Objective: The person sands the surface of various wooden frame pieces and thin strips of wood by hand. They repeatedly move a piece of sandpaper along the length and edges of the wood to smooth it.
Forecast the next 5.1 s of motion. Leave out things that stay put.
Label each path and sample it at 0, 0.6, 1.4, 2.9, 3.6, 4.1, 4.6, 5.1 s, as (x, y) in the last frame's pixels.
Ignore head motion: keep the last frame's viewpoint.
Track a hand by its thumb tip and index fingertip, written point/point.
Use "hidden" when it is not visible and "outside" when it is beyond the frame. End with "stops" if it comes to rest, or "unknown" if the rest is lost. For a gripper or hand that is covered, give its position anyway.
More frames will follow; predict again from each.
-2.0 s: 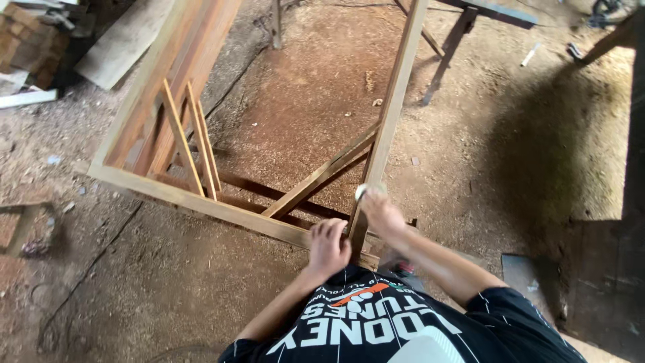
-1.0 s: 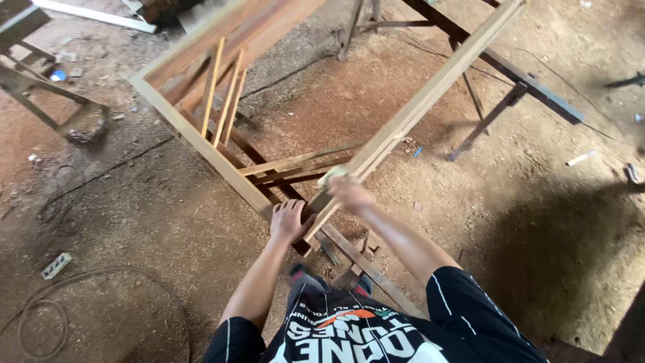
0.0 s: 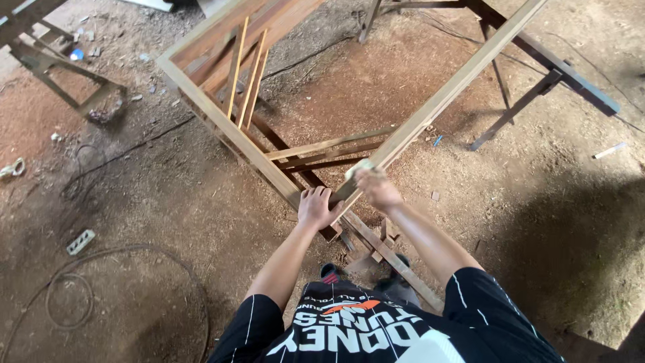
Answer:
folded green sandpaper: (360, 169) (381, 147) (370, 168) (361, 182) (370, 160) (363, 165) (357, 166) (344, 175)
left hand: (342, 204)/(329, 194) (348, 180)/(334, 179) (347, 179)/(333, 194) (331, 185)/(319, 184) (330, 187)/(321, 189) (333, 188)/(322, 187) (329, 184)/(322, 185) (323, 211)/(309, 226)
right hand: (365, 179)/(365, 172) (381, 168)/(376, 163) (380, 164)/(364, 166) (370, 179)/(356, 184) (389, 157)/(379, 162) (380, 176)/(375, 173) (371, 170)/(360, 174) (359, 184)/(348, 188)

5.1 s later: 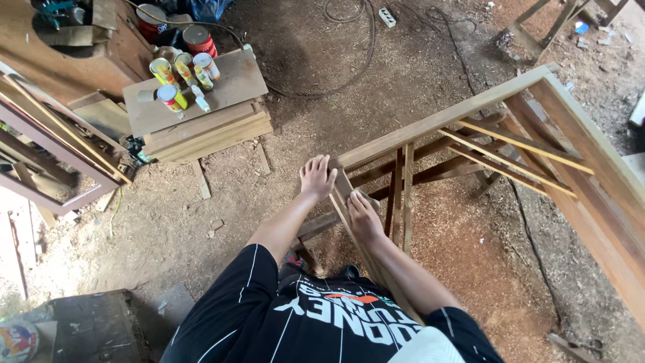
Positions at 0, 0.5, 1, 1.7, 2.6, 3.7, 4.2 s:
folded green sandpaper: (364, 201) (370, 219) (369, 217) (357, 203) (356, 199) (351, 190) (359, 200)
right hand: (351, 212)/(351, 201) (365, 240)/(361, 227) (364, 239)/(367, 223) (354, 207)/(351, 202) (353, 204)/(349, 203) (343, 200)/(347, 202) (350, 203)/(352, 212)

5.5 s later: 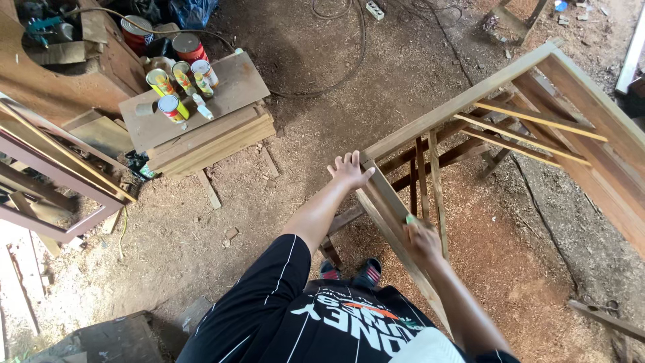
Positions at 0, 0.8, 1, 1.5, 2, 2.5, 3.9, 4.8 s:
folded green sandpaper: (416, 222) (413, 214) (422, 231) (438, 256) (442, 265) (442, 266) (438, 263) (440, 259)
left hand: (374, 169)/(356, 151) (400, 201)/(399, 188) (401, 202)/(399, 189) (412, 219)/(396, 188) (431, 240)/(407, 204) (435, 249)/(406, 204) (435, 246)/(409, 208) (435, 243)/(410, 208)
right hand: (407, 224)/(408, 226) (405, 218)/(408, 227) (412, 235)/(415, 242) (429, 258)/(427, 254) (436, 269)/(432, 261) (437, 273)/(434, 266) (433, 284)/(432, 267) (441, 271)/(437, 257)

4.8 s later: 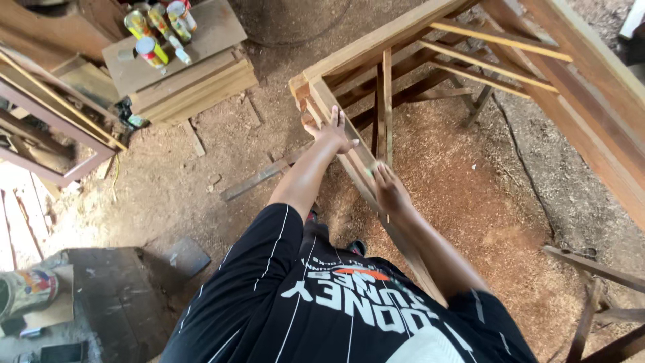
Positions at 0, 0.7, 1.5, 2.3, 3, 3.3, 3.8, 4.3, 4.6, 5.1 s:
folded green sandpaper: (377, 168) (370, 171) (369, 166) (367, 179) (399, 222) (370, 172) (454, 289) (434, 276) (437, 271) (447, 275)
left hand: (360, 141)/(341, 111) (359, 136)/(341, 110) (358, 139)/(342, 111) (378, 130)/(379, 119) (380, 132)/(374, 133) stops
right hand: (377, 179)/(375, 167) (373, 185)/(372, 174) (371, 179)/(371, 167) (376, 190)/(372, 177) (395, 232)/(399, 219) (368, 183)/(373, 168) (439, 287)/(445, 284) (422, 285)/(441, 270) (420, 281)/(437, 267) (429, 279)/(439, 269)

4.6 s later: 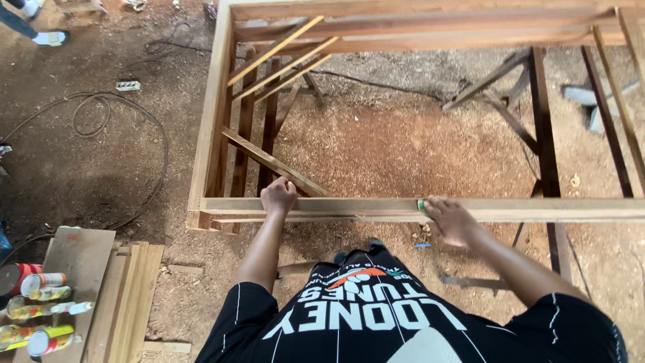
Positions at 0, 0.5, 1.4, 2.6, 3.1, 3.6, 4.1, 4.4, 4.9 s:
folded green sandpaper: (424, 206) (432, 200) (452, 201) (474, 199) (522, 199) (549, 202) (552, 204) (552, 202) (595, 197)
left hand: (289, 181)/(287, 186) (287, 182)/(286, 187) (289, 182)/(288, 188) (433, 193)/(431, 188) (456, 198)/(438, 188) (453, 197)/(435, 193) (449, 199)/(433, 195) stops
right hand: (425, 224)/(421, 203) (428, 216)/(424, 202) (447, 207)/(445, 206) (477, 205)/(470, 205) (529, 206)/(515, 203) (549, 209)/(538, 206) (553, 224)/(540, 208) (548, 221)/(540, 207) (588, 198)/(576, 200)

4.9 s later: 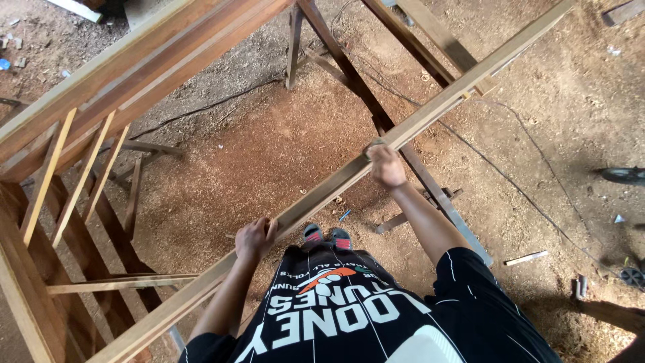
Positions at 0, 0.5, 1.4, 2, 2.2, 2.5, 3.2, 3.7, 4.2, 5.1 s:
folded green sandpaper: (375, 147) (371, 144) (390, 135) (387, 137) (398, 124) (381, 137) (420, 117) (429, 104) (452, 89) (448, 91)
left hand: (275, 223)/(267, 228) (271, 219)/(266, 222) (334, 180)/(328, 169) (331, 171)/(321, 174) (328, 171)/(318, 176) (329, 171)/(320, 180) (327, 170)/(319, 177) (327, 169)/(318, 180) (328, 169)/(320, 180) (326, 168)/(314, 174)
right hand: (370, 152)/(365, 158) (366, 148)/(362, 150) (385, 141)/(380, 144) (386, 146)/(389, 137) (389, 145)/(397, 128) (385, 150)/(381, 144) (410, 128)/(407, 128) (421, 120)/(411, 121) (453, 92)/(443, 96) (445, 100)/(438, 104)

